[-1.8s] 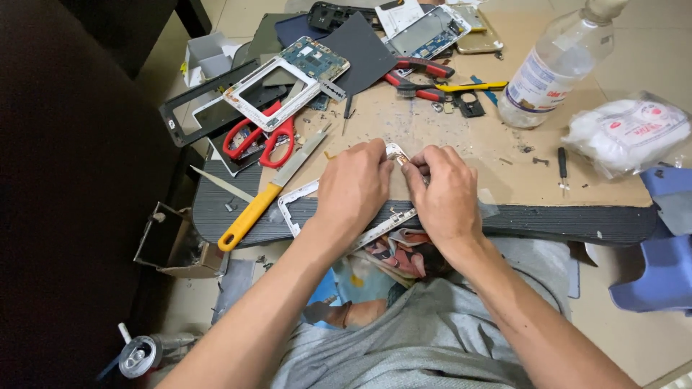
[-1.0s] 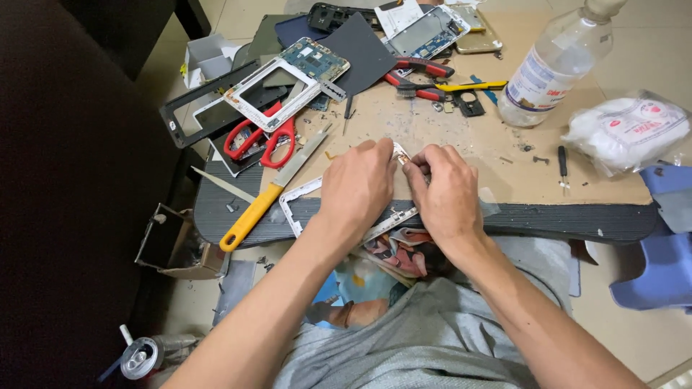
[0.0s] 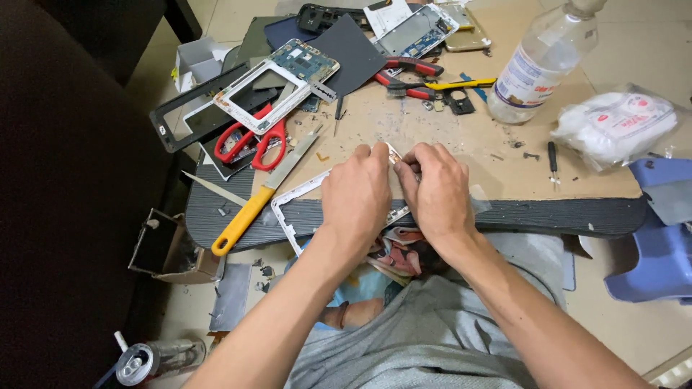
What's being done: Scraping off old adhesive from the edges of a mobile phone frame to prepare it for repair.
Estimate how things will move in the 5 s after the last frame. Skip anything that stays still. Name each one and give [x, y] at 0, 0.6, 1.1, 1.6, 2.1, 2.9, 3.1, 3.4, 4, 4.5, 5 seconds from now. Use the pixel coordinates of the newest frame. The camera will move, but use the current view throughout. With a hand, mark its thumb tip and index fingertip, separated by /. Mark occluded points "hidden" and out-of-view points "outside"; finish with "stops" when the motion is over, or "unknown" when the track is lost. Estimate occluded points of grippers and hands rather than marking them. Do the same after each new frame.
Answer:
white phone frame: [346, 205] [347, 202] [346, 203] [341, 202] [348, 204] [413, 168] stops
plastic bag of cotton wool: [615, 125] [615, 125] [615, 125] [615, 125] [615, 125] [615, 125] [594, 120] [605, 111] [586, 111] [577, 124] [583, 120]
left hand: [376, 165]/[378, 164] [381, 163]/[372, 168] [383, 161]/[375, 165] [387, 162]/[377, 168] [384, 166]/[376, 167] [468, 151]/[457, 137] [550, 143]/[527, 132] [562, 130]/[552, 124] [547, 138]/[537, 149] [507, 114]/[507, 127] [520, 127]/[519, 135]
right hand: [396, 165]/[404, 164] [397, 163]/[403, 163] [396, 163]/[402, 164] [398, 164]/[404, 162] [401, 165]/[407, 165] [523, 156]/[598, 94] [532, 160]/[566, 102] [547, 148]/[560, 111] [541, 155]/[550, 113] [554, 152]/[552, 121] [525, 155]/[532, 118]

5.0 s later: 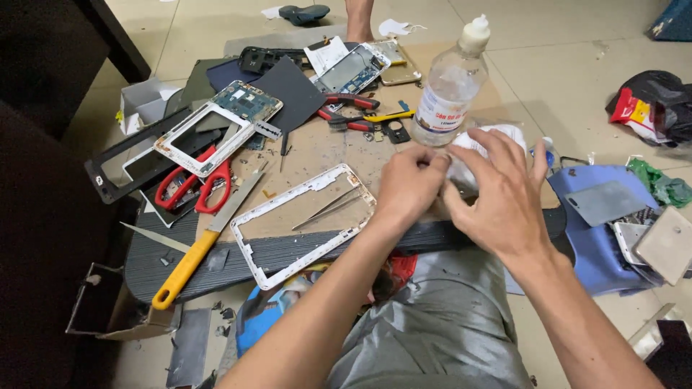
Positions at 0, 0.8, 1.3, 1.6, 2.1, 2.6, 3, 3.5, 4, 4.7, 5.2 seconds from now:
plastic bag of cotton wool: [487, 155] [486, 156] [487, 155] [487, 149] [482, 151] [483, 154] [485, 152] [483, 147] [476, 153] [470, 185] [470, 185]
small white cotton wad: hidden [441, 164] hidden hidden hidden hidden hidden [418, 162] [404, 172] [379, 190] [350, 184]
left hand: [441, 160]/[444, 165] [443, 176]/[442, 166] [450, 166]/[452, 155] [450, 165]/[448, 169] [434, 157]/[436, 162] [403, 125]/[405, 130] [438, 159]/[439, 157] [431, 151]/[434, 152] [394, 123]/[394, 124] [372, 189]/[380, 188] [343, 187]/[345, 183]
right hand: [448, 185]/[451, 151] [459, 166]/[452, 161] [459, 186]/[465, 155] [456, 183]/[463, 177] [443, 184]/[454, 185] [453, 189]/[462, 190] [453, 188]/[462, 188] [452, 186]/[456, 186] [453, 183]/[460, 184] [389, 188]/[380, 185] [349, 198]/[348, 190]

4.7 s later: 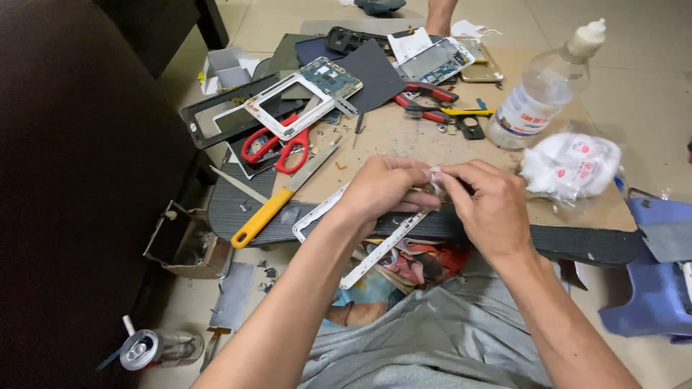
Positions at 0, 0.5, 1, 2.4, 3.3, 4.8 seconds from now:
metal tweezers: hidden hidden hidden [364, 187] [373, 173] [391, 174]
small white cotton wad: [435, 176] [408, 167] [420, 176] [425, 177] [448, 166] hidden
left hand: [429, 173]/[434, 175] [400, 169]/[400, 167] [402, 194]/[413, 174] [371, 198]/[357, 190] [373, 181]/[380, 183] [400, 177]/[402, 173]
right hand: [444, 175]/[436, 171] [405, 180]/[406, 171] [413, 177]/[406, 173] [415, 181]/[409, 171] [445, 168]/[447, 164] [429, 177]/[432, 174]

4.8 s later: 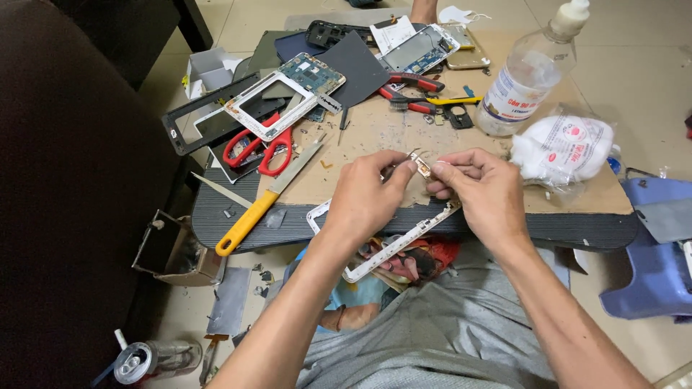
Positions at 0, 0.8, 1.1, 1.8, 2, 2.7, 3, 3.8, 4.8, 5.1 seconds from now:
metal tweezers: [400, 161] [404, 168] [410, 171] [413, 176] [414, 176] [385, 166] [368, 154] [363, 143] [369, 150] [369, 150]
small white cotton wad: hidden [440, 159] [437, 163] [437, 166] [436, 168] [402, 159] [385, 148] [380, 135] [387, 143] [387, 143]
clear plastic alcohol bottle: [526, 78] [526, 78] [526, 78] [526, 78] [526, 78] [535, 71] [535, 75] [467, 109] stops
left hand: [408, 166]/[410, 161] [410, 176]/[407, 174] [415, 177]/[413, 169] [417, 182]/[417, 175] [417, 183]/[416, 179] [389, 172]/[386, 176] [372, 157]/[369, 161] [359, 150]/[359, 162] [367, 157]/[364, 167] [367, 159]/[365, 168]
right hand: [438, 166]/[441, 162] [446, 160]/[445, 151] [450, 156]/[447, 158] [450, 156]/[444, 163] [448, 155]/[441, 163] [486, 110]/[558, 102] [482, 92]/[568, 82] [458, 139]/[463, 75] [479, 136]/[451, 88] [483, 135]/[450, 88]

